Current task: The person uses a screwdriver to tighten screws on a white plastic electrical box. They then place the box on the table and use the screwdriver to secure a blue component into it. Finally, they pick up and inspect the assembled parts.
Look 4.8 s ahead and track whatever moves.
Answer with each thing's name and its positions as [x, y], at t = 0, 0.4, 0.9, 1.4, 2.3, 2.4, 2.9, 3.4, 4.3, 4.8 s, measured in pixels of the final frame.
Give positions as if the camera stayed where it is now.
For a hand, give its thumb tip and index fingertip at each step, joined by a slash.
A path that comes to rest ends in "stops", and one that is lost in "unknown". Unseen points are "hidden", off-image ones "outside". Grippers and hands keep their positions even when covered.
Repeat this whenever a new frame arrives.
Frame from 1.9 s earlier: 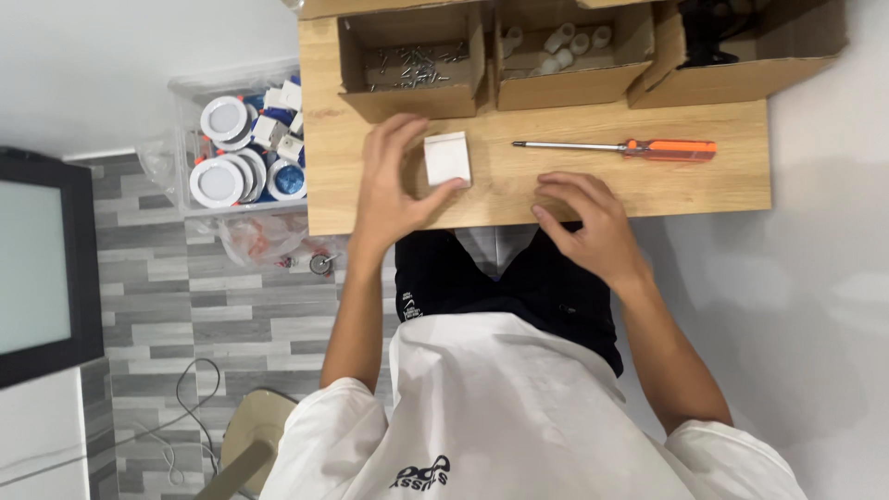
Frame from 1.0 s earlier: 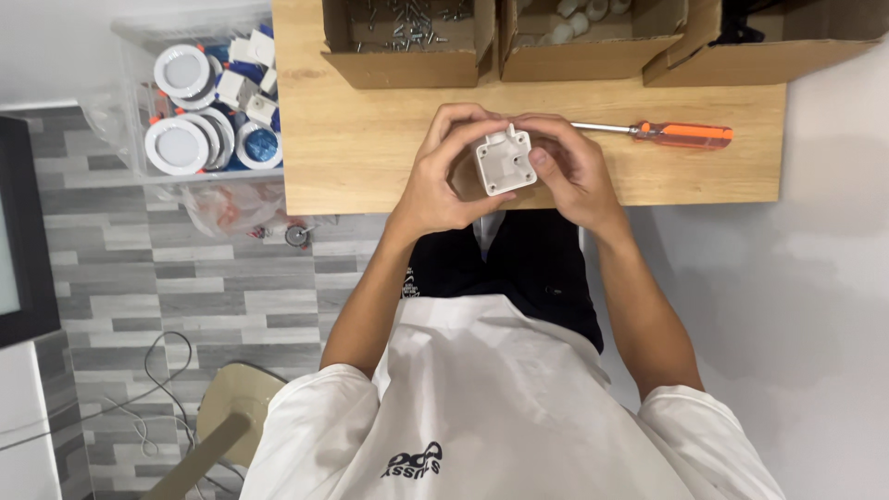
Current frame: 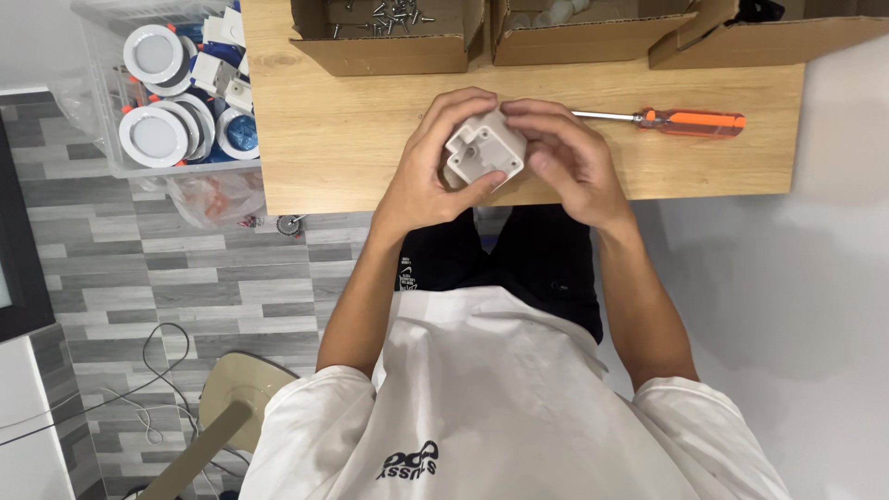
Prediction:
white plastic electrical box: [485, 150] [475, 153] [478, 151] [476, 154] [475, 154] [474, 156] [473, 153] [473, 152] [497, 142] [511, 138]
left hand: [508, 180]/[496, 112] [502, 172]/[496, 131] [504, 181]/[492, 139] [504, 184]/[489, 144] [505, 182]/[484, 141] [504, 183]/[483, 142] [503, 183]/[482, 142] [503, 180]/[478, 140] [442, 162]/[469, 108] [463, 140]/[467, 135]
right hand: [533, 162]/[512, 131] [496, 201]/[502, 137] [494, 198]/[497, 140] [496, 201]/[498, 144] [495, 203]/[495, 148] [496, 203]/[496, 148] [497, 203]/[496, 145] [497, 201]/[498, 144] [521, 185]/[521, 120] [537, 173]/[532, 109]

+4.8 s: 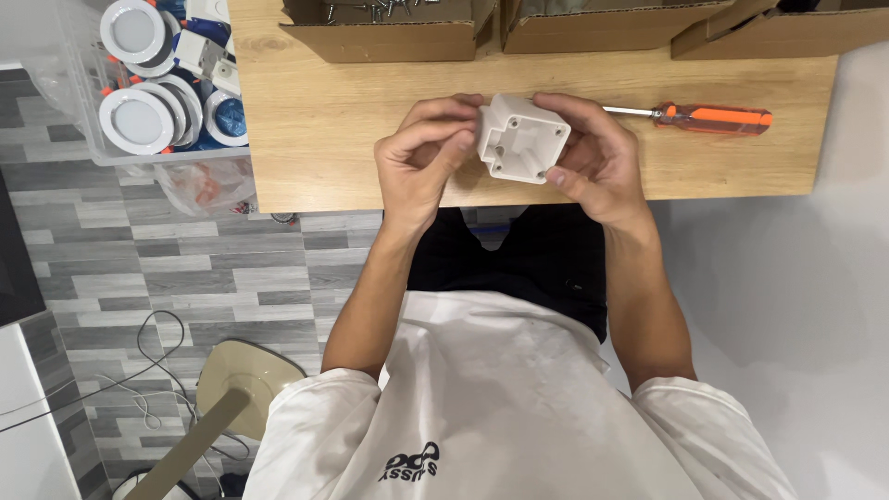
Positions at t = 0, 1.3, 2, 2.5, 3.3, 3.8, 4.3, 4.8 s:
white plastic electrical box: [524, 139] [508, 143] stops
left hand: [473, 141]/[478, 136] [530, 171]/[521, 96] [527, 174]/[522, 101] [529, 175]/[522, 100] [527, 175]/[525, 103] stops
right hand: [551, 177]/[547, 107] [506, 200]/[531, 105] [505, 200]/[530, 106] [504, 199]/[531, 106] [502, 204]/[531, 108] stops

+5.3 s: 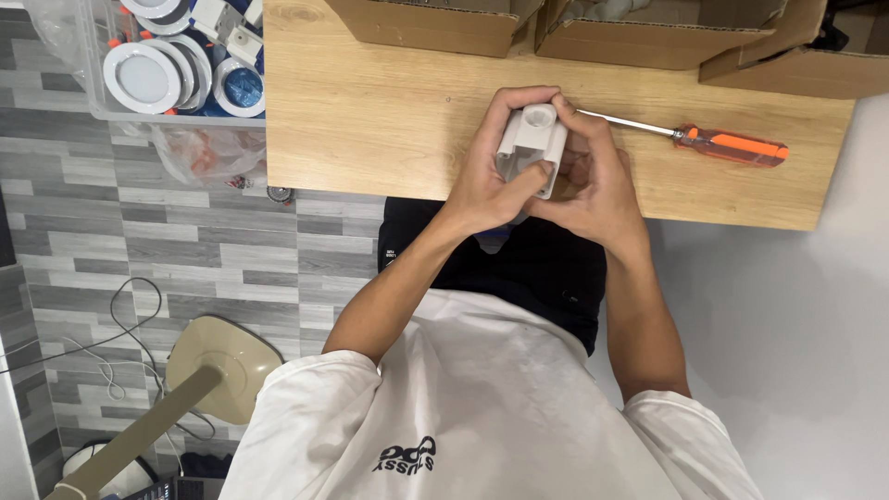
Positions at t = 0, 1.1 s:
white plastic electrical box: [531, 147] [566, 126]
left hand: [543, 173]/[557, 106] [501, 129]/[544, 98]
right hand: [518, 203]/[557, 112] [551, 188]/[604, 74]

